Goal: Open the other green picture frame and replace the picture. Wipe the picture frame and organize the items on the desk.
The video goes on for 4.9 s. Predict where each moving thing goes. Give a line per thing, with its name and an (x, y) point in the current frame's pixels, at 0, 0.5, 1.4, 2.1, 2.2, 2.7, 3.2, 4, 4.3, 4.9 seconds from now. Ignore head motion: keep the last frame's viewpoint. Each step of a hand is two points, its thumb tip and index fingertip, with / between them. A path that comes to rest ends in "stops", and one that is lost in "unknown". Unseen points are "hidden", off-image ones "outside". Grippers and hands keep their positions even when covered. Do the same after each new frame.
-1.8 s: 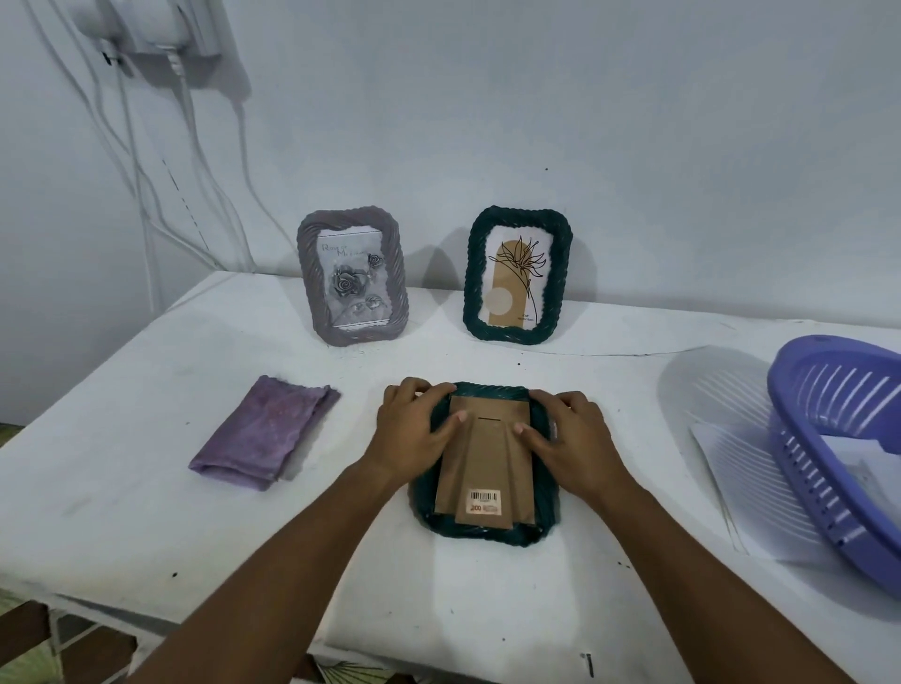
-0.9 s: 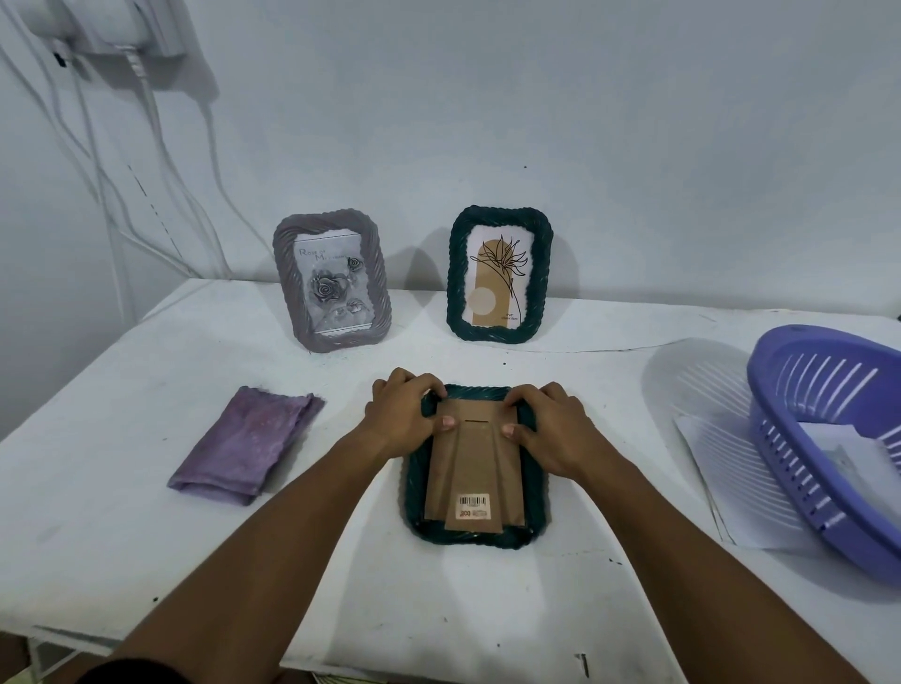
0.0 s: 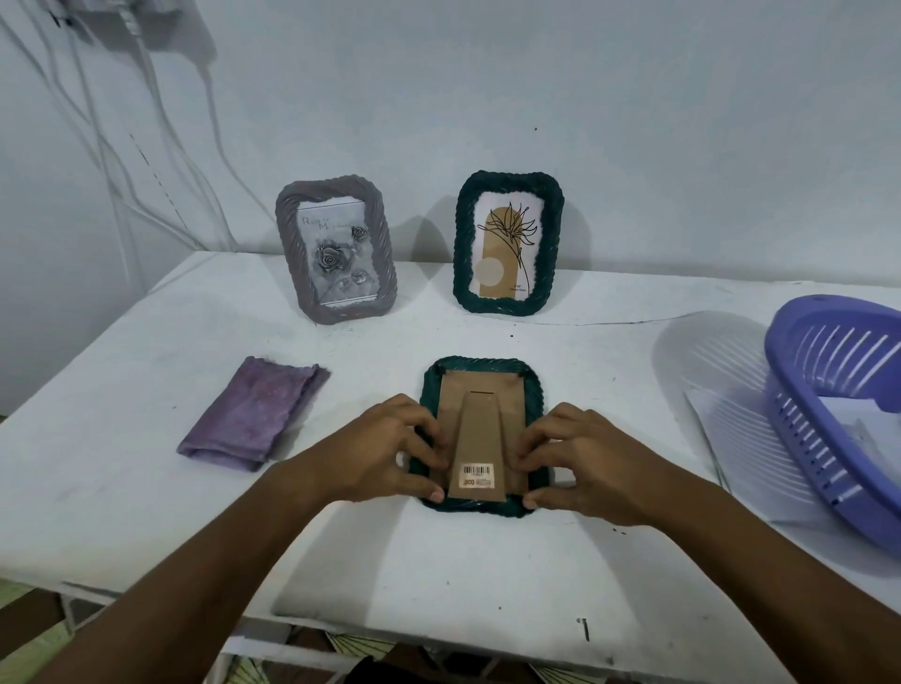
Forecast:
green picture frame with leaf drawing: (480, 436) (480, 434) (481, 437) (468, 406) (458, 398) (397, 394) (477, 425) (487, 435) stops
purple cloth: (253, 412) (253, 412) (253, 412) (253, 412) (253, 412) (253, 412) (253, 412) (253, 412) (240, 408) (397, 371)
left hand: (446, 495)/(452, 467) (443, 499)/(448, 475) (453, 472)/(450, 460) (471, 341)/(478, 345) (455, 322)/(458, 333) (382, 334)/(385, 299) (415, 397)/(436, 373) (317, 411)/(309, 394) (280, 437)/(278, 418) (388, 321)/(392, 340)
right hand: (521, 501)/(511, 469) (525, 505)/(526, 489) (525, 452)/(522, 442) (531, 357)/(518, 347) (520, 349)/(503, 336) (478, 380)/(473, 350) (523, 435)/(519, 398) (534, 415)/(533, 389) (534, 415)/(533, 389) (480, 377)/(478, 356)

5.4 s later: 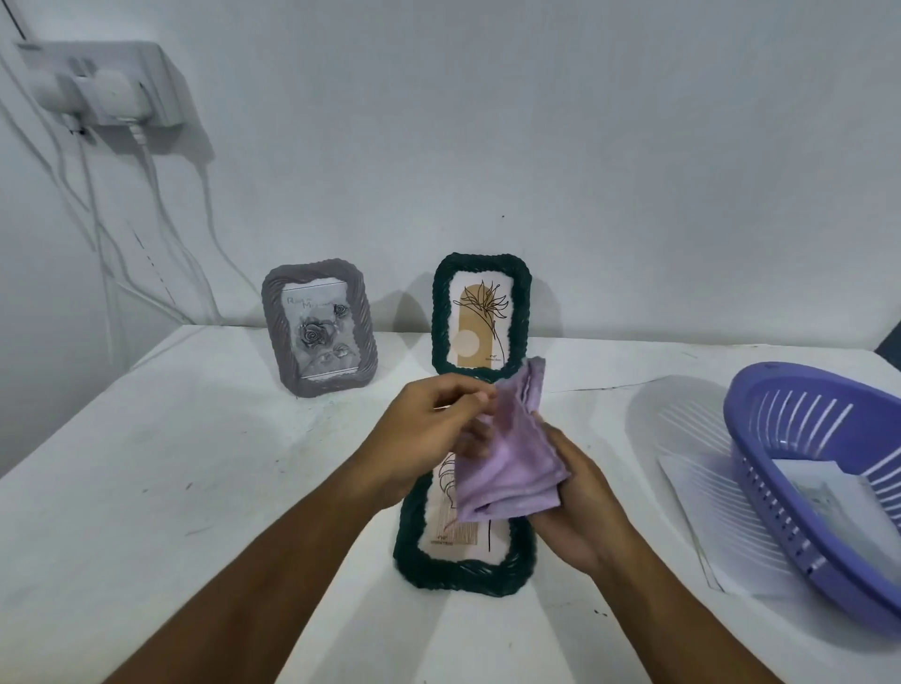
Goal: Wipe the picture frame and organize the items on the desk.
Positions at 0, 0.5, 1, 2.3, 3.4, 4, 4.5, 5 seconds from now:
purple cloth: (507, 448) (481, 467) (474, 461) (467, 515) (509, 439) (466, 428) (281, 475) (273, 483)
left hand: (483, 397)/(500, 394) (420, 504)/(428, 460) (424, 507)/(431, 456) (423, 510)/(432, 455) (452, 427)/(456, 404) (434, 433)/(442, 393) (229, 462)/(247, 445) (242, 472)/(257, 466)
right hand: (522, 432)/(503, 433) (472, 503)/(470, 464) (463, 484)/(459, 448) (459, 545)/(456, 547) (549, 400)/(501, 406) (481, 444)/(485, 386) (293, 490)/(292, 450) (334, 476)/(331, 448)

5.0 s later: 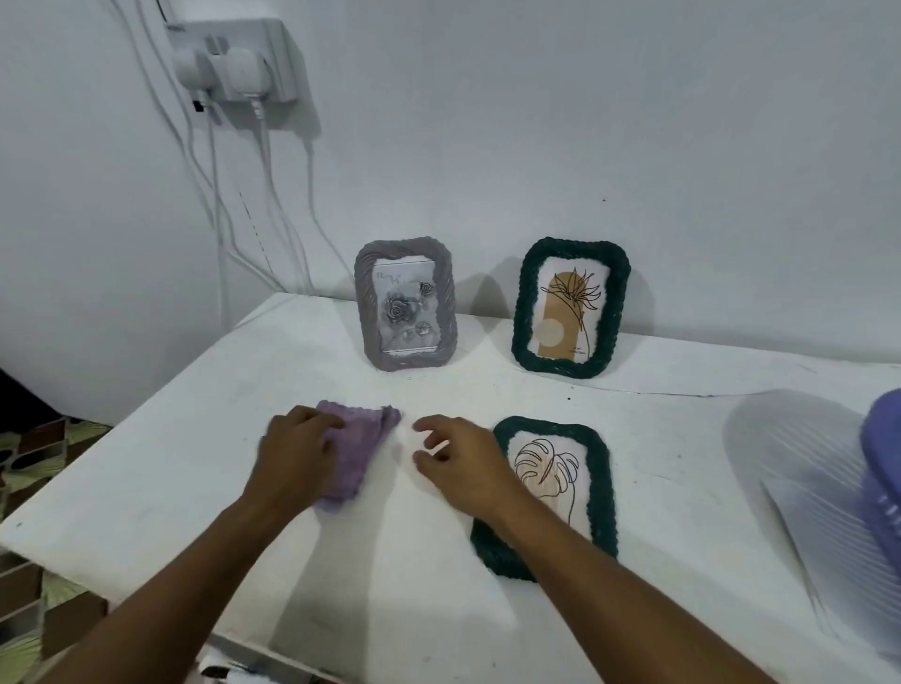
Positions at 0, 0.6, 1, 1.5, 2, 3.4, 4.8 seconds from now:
green picture frame with leaf drawing: (546, 496) (551, 505) (564, 507) (637, 423) (730, 305) (736, 336) (749, 340)
purple cloth: (349, 448) (334, 439) stops
purple plastic basket: (886, 472) (886, 472) (886, 472) (886, 472) (886, 472) (886, 472) outside
left hand: (330, 435)/(343, 430) (506, 468)/(521, 439) (504, 495)/(523, 441) (559, 429)/(577, 366) (655, 317)/(685, 260) (663, 353)/(700, 293) (853, 550)/(809, 460)
right hand: (416, 451)/(413, 423) (595, 496)/(589, 464) (620, 486)/(620, 447) (694, 422)/(672, 395) (780, 312)/(812, 267) (774, 366)/(832, 311) outside

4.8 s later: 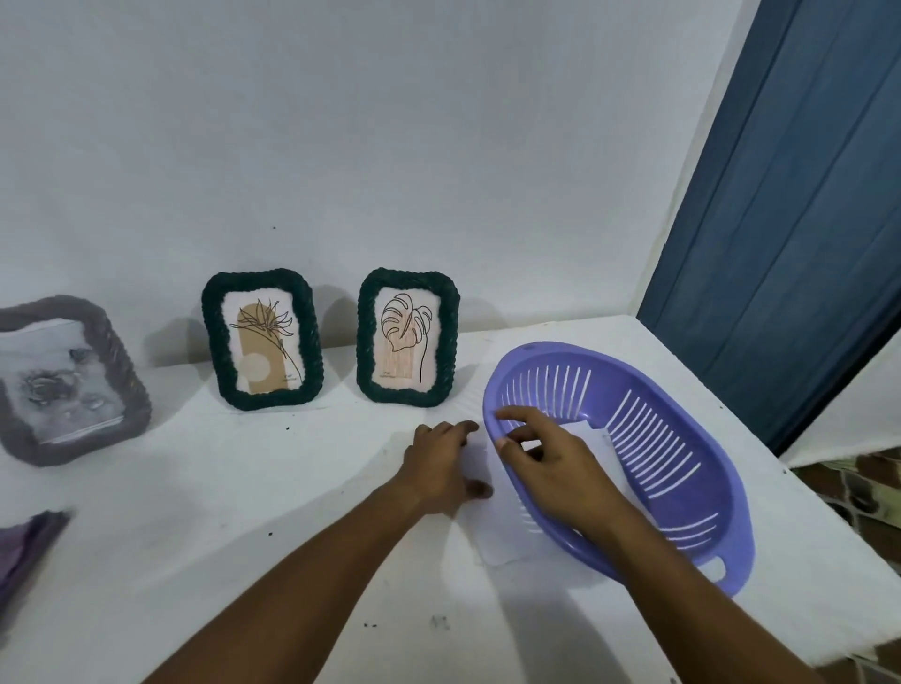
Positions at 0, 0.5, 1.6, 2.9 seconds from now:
stack of paper pictures: (500, 508) (494, 500) (492, 411) (600, 487)
left hand: (496, 486)/(473, 422) (487, 480)/(494, 421) (474, 353)/(499, 354) (553, 458)/(549, 454)
right hand: (498, 432)/(496, 403) (500, 432)/(493, 408) (501, 376)/(495, 340) (599, 466)/(583, 432)

